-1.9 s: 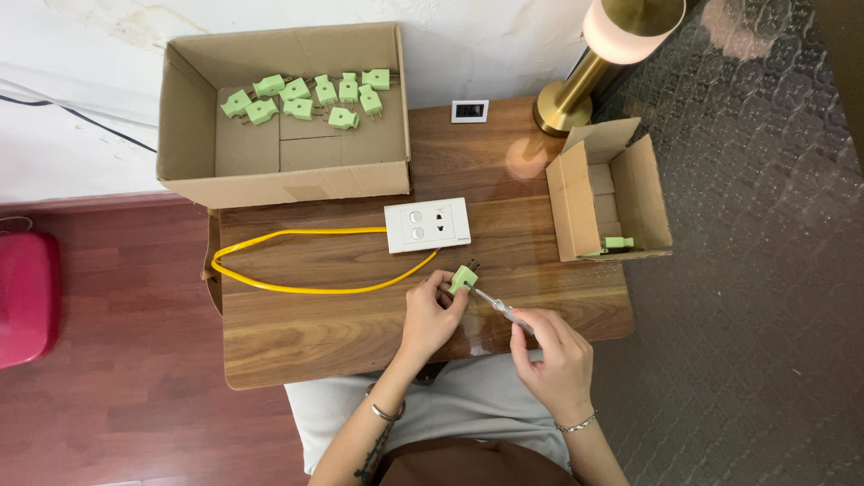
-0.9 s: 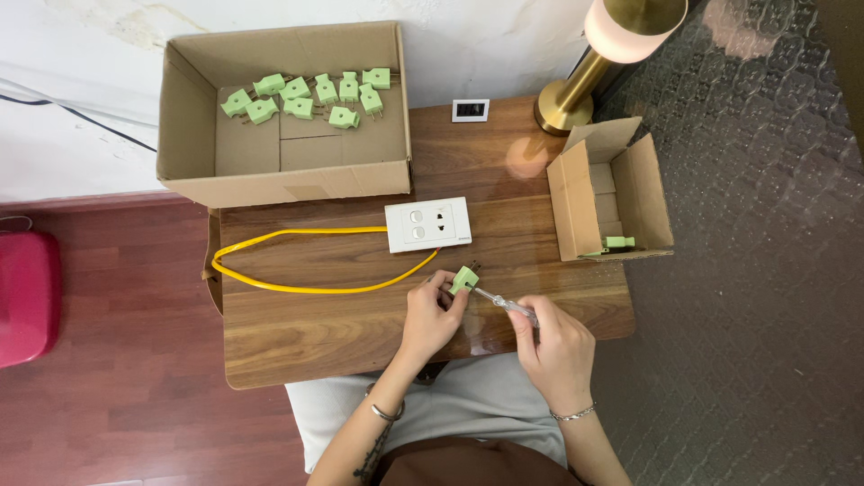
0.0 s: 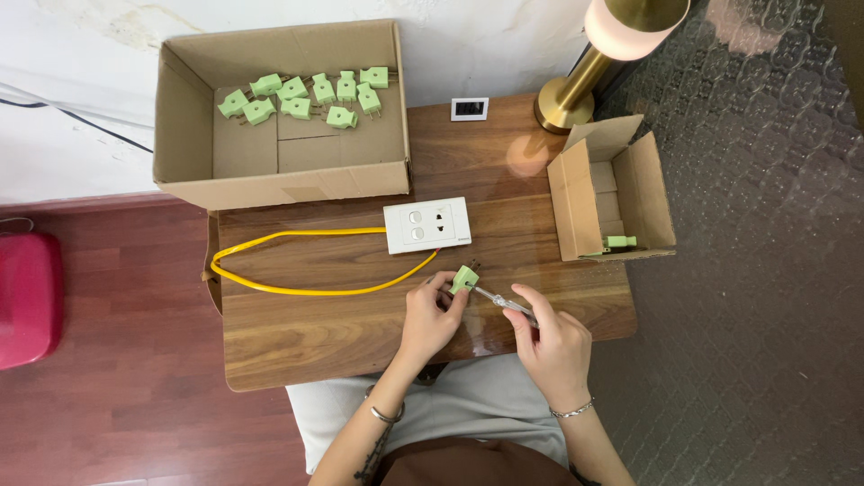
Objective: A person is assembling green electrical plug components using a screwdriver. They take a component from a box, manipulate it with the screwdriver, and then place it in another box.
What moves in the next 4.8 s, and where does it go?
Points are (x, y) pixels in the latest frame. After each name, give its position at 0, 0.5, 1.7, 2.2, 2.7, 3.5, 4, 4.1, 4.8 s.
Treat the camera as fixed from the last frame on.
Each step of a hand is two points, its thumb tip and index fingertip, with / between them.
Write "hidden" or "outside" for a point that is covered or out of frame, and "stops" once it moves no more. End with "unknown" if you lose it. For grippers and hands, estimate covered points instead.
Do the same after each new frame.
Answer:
right hand: (509, 310)/(516, 290) (518, 308)/(514, 290) (509, 308)/(516, 291) (519, 318)/(523, 312) (509, 309)/(525, 311) (512, 307)/(517, 310) stops

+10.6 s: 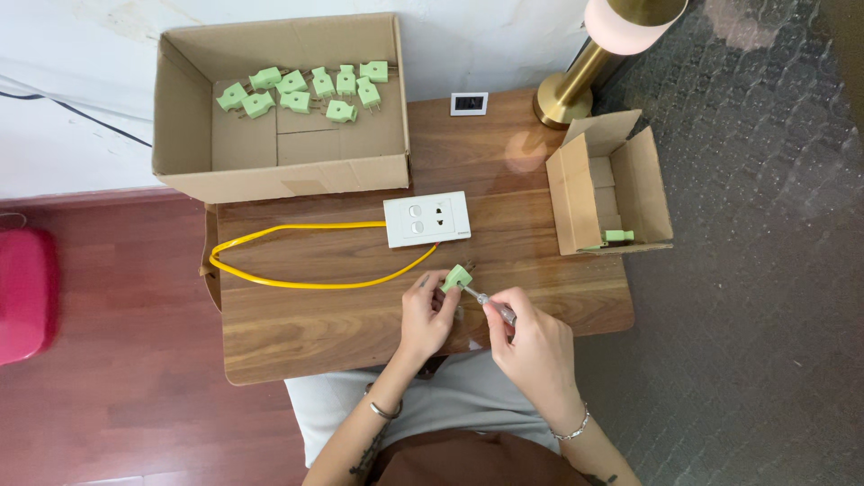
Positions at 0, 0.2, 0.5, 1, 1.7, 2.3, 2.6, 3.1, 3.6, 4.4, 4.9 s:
green electrical plug: (456, 278) (457, 278) (458, 277) (464, 280) (494, 271) hidden hidden hidden hidden (600, 237) (600, 237)
clear-handled screwdriver: (487, 301) (486, 301) (497, 302) (526, 254) (512, 239) stops
left hand: (454, 287)/(459, 280) (455, 287)/(458, 279) (456, 288)/(458, 280) (463, 294)/(462, 281) (496, 285)/(493, 265) (669, 195)/(664, 193) (603, 212)/(615, 215) (600, 224)/(603, 224) (611, 218)/(616, 220) (318, 102)/(323, 97) (327, 105)/(323, 95)
right hand: (490, 308)/(496, 308) (489, 308)/(496, 308) (500, 307)/(511, 310) (530, 269)/(541, 268) (515, 253)/(525, 244) (528, 265)/(534, 242) (528, 261)/(533, 239) (528, 262)/(532, 242) (528, 261)/(532, 243) (523, 251)/(523, 242) (522, 250)/(521, 243)

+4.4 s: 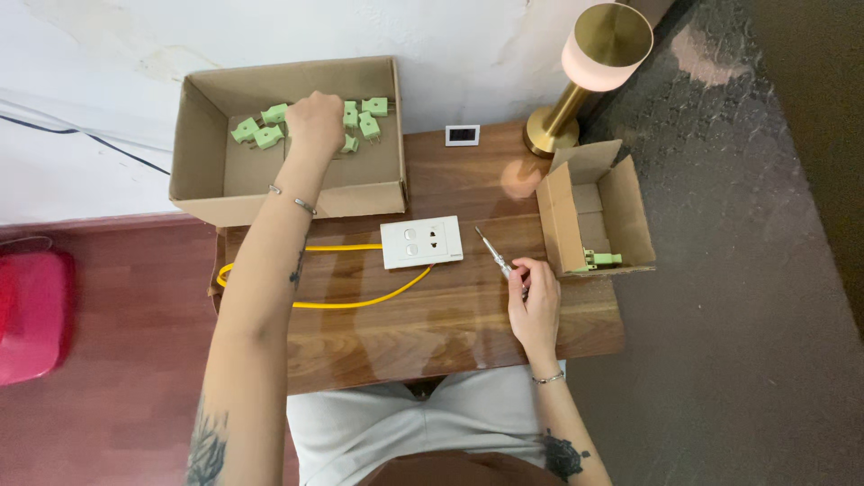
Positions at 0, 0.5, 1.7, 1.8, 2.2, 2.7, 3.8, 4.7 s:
clear-handled screwdriver: (501, 262) (501, 262) (499, 262) (499, 262) (499, 261) (499, 262) (499, 262) (482, 277)
green electrical plug: (346, 143) (347, 142) (448, 296) (451, 297) (458, 301) (451, 292) stops
left hand: (326, 133)/(330, 129) (333, 136)/(331, 127) (445, 314)/(436, 291) (448, 313)/(438, 293) (450, 318)/(462, 289) (457, 308)/(462, 300) (458, 302)/(450, 280) (458, 302)/(449, 283)
right hand: (515, 272)/(515, 264) (513, 272)/(513, 265) (510, 272)/(510, 266) (510, 273)/(510, 266) (509, 273)/(509, 266) (509, 272)/(509, 265) (502, 275)/(514, 273) (476, 274)/(486, 271)

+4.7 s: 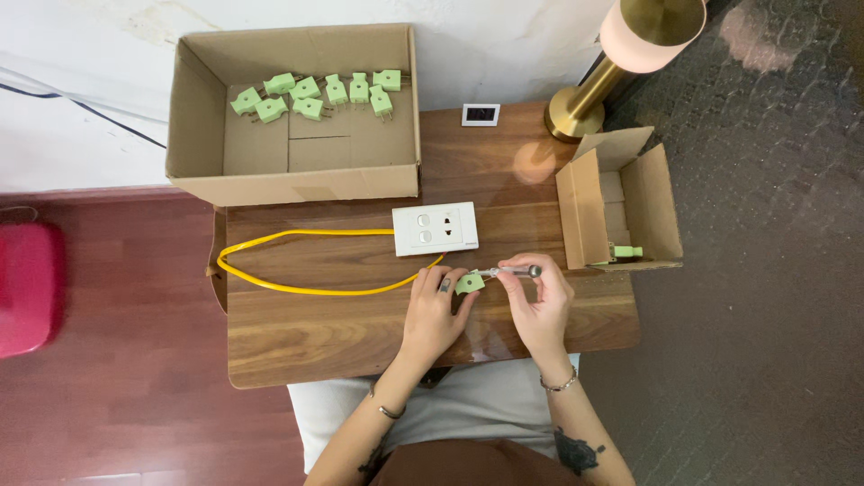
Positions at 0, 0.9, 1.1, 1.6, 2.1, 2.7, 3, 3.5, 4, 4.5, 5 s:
clear-handled screwdriver: (506, 271) (492, 269) (492, 268) (486, 268) (485, 270) (483, 269) (479, 269) (483, 275) (488, 273) (485, 270) (484, 280)
right hand: (499, 268)/(510, 265) (474, 266)/(493, 264) (475, 265)/(489, 257) (477, 270)/(477, 253) (474, 275)/(479, 252) (470, 272)/(476, 263) (469, 272)/(469, 264) (482, 273)/(468, 269) (474, 276)/(480, 265) (470, 272)/(480, 266) (479, 286)/(474, 267)

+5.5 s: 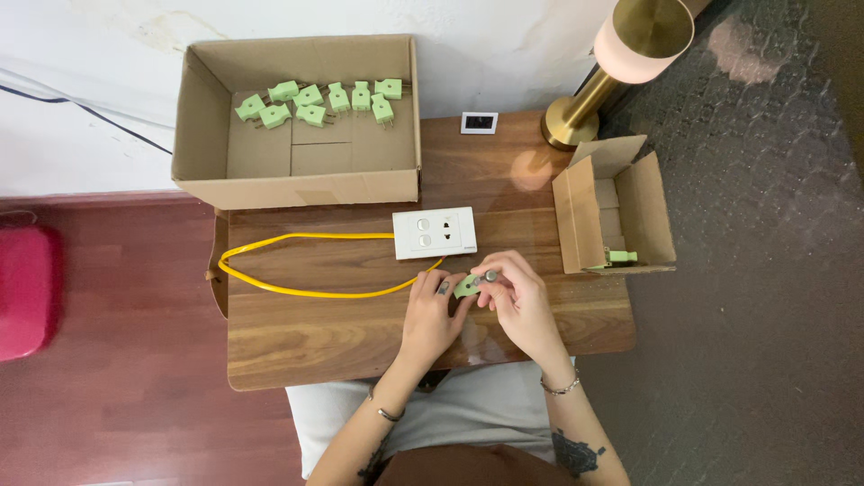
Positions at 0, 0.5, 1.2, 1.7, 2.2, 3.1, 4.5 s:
right hand: (482, 277)/(473, 274) (473, 283)/(479, 268) (472, 289)/(477, 256) (483, 280)/(471, 264) (476, 282)/(476, 273) (485, 281)/(472, 270) (486, 280)/(473, 264)

